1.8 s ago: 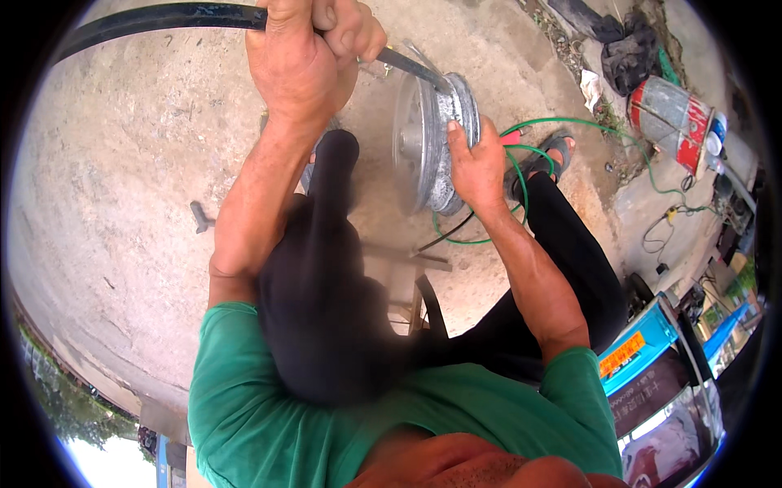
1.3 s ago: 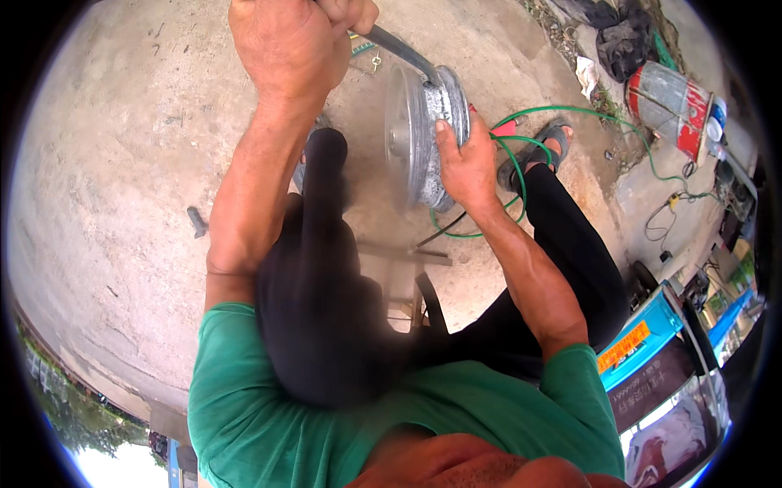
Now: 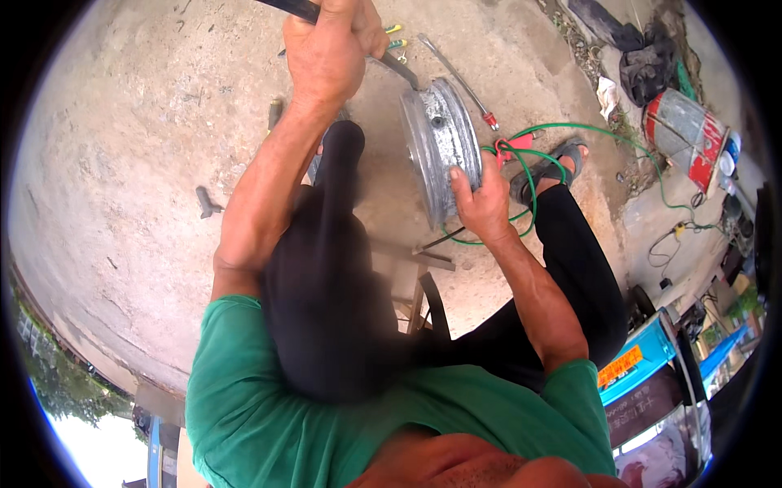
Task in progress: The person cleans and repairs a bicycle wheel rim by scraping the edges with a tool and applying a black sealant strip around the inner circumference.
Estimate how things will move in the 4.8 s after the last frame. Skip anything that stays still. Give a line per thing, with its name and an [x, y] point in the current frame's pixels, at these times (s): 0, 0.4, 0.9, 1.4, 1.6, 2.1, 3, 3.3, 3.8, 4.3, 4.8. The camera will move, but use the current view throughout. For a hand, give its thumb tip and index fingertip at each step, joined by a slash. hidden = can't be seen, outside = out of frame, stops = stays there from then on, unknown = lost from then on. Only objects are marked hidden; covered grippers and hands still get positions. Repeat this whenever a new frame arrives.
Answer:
silver metal wheel rim: [442, 149] [442, 149] [428, 148] [433, 144] [432, 140] [435, 140] [427, 135] [435, 141] [424, 144] [426, 140] [422, 150]
long black pry bar: [308, 12] [266, 11] [292, 35] [172, 82] [200, 125] [211, 126] [211, 97] stops
yellow-green handled pliers: [393, 38] [393, 38] [393, 38] [393, 38] [393, 38] [393, 38] [295, 71] [215, 229] [410, 331] [445, 280] [444, 291]
left hand: outside/[334, 19] outside/[308, 13] [330, 10]/[335, 47] [174, 48]/[183, 70] [210, 96]/[209, 118] [223, 116]/[216, 115] [298, 61]/[291, 54] [110, 32]/[145, 3] [420, 256]/[417, 237] [423, 248]/[408, 212] [417, 252]/[402, 220]
right hand: [449, 172]/[462, 154] [451, 174]/[464, 159] [448, 176]/[460, 151] [455, 171]/[465, 138] [457, 143]/[462, 121] [475, 142]/[477, 128] [462, 102]/[457, 111] [469, 123]/[460, 128] [468, 126]/[445, 128] [478, 117]/[453, 100] [465, 131]/[437, 128]

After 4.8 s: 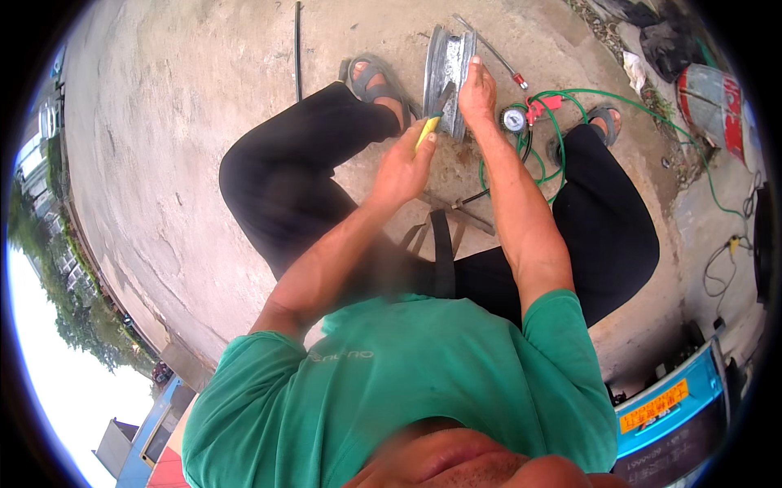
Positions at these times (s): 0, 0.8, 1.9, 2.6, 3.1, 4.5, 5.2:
silver metal wheel rim: [448, 81] [450, 82] [451, 82] [448, 75] [451, 75] [459, 71] [466, 106]
yellow-green handled pliers: [433, 121] [438, 88] [440, 86] [426, 127] [429, 131] [415, 154] [415, 154]
flat metal scraper with red-taped handle: [492, 51] [492, 51] [492, 51] [492, 51] [492, 51] [490, 52] [481, 183]
left hand: [432, 137]/[425, 121] [442, 101]/[432, 89] [441, 110]/[427, 88] [432, 147]/[418, 123] [431, 156]/[419, 134] [438, 60]/[442, 70] [452, 71]/[455, 85]
right hand: [477, 60]/[463, 68] [471, 68]/[457, 78] [471, 65]/[459, 73] [484, 46]/[466, 52] [480, 45]/[464, 53] [500, 70]/[510, 69] [487, 225]/[495, 197]

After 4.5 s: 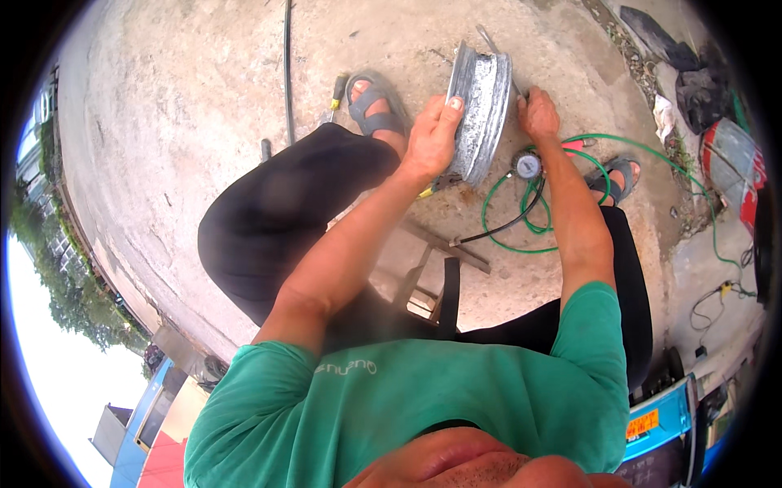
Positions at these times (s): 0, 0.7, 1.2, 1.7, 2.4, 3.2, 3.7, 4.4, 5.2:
silver metal wheel rim: [478, 115] [480, 155] [477, 179] [471, 180] [469, 177] [476, 165] [485, 170] [477, 174] [479, 166]
flat metal scraper with red-taped handle: [511, 76] [487, 251] [484, 226] [480, 255] [490, 246] [469, 260] [488, 230] [484, 221] [472, 151]
left hand: [454, 101]/[456, 107] [470, 118]/[469, 124] [472, 166]/[471, 164] [463, 179]/[465, 176] [464, 178]/[464, 170] [472, 142]/[472, 144] [486, 154]/[483, 155] [475, 168]/[472, 161] [463, 183]/[457, 177]
right hand: [519, 98]/[530, 97] [485, 293]/[497, 267] [479, 264]/[491, 236] [484, 292]/[495, 266] [498, 283]/[506, 253] [461, 294]/[456, 293] [477, 262]/[465, 268] [464, 260]/[462, 260] [500, 153]/[513, 150]

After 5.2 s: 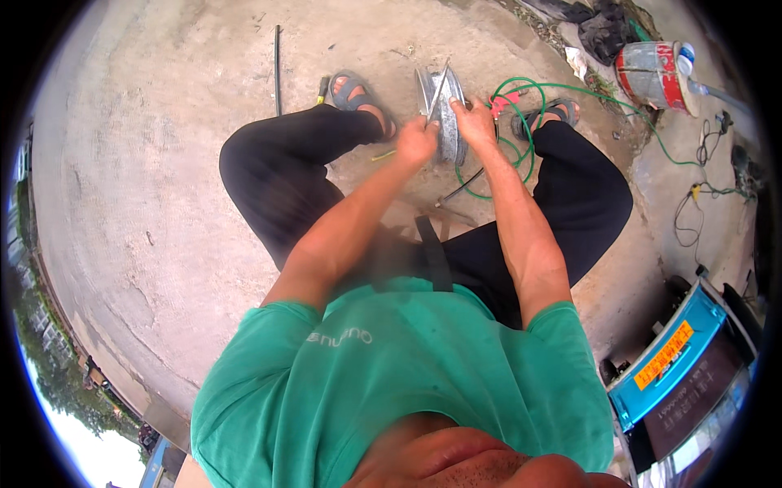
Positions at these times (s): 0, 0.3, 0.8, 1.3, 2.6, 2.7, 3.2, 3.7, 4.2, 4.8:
flat metal scraper with red-taped handle: [435, 98] [424, 123] [414, 156] [415, 148] [425, 106] [431, 104] [429, 108] [419, 101] [423, 104] [421, 113]
left hand: [434, 123]/[427, 126] [407, 153]/[403, 129] [397, 199]/[401, 166] [385, 185]/[397, 160] [386, 135]/[406, 115] [397, 131]/[414, 112] [407, 135]/[411, 118] [392, 130]/[399, 118] [406, 136]/[405, 127] [399, 140]/[408, 124]
right hand: [455, 99]/[465, 100] [442, 102]/[447, 110] [440, 110]/[444, 119] [439, 113]/[443, 121] [442, 111]/[449, 120] [450, 107]/[457, 116] [445, 109]/[452, 113] [433, 117]/[442, 123] [436, 120]/[445, 124] [432, 123]/[441, 129]

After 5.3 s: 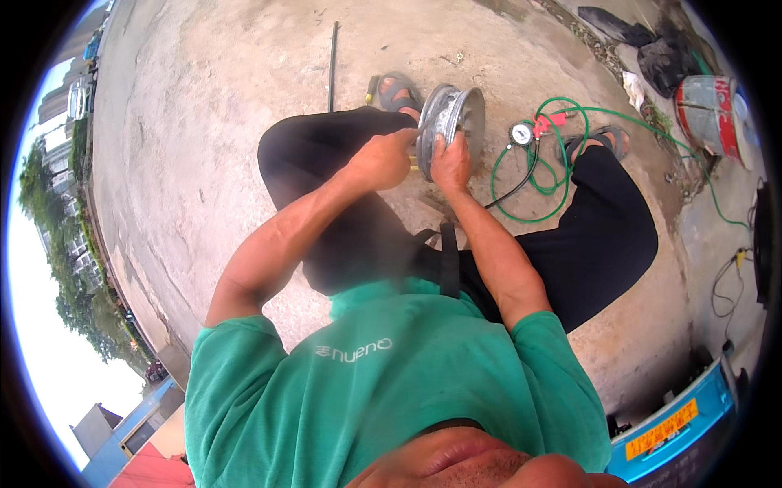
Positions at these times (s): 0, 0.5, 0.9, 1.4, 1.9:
silver metal wheel rim: [451, 129] [449, 131] [456, 125] [460, 145] [468, 123]
flat metal scraper with red-taped handle: [419, 131] [418, 124] [430, 112] [443, 143] [429, 150]
left hand: [402, 155]/[416, 134] [401, 150]/[413, 129] [417, 138]/[427, 125] [416, 175]/[434, 151] [403, 180]/[421, 153]
right hand: [439, 136]/[450, 139] [437, 135]/[449, 139] [445, 130]/[457, 131] [464, 137]/[478, 142] [460, 129]/[467, 131]

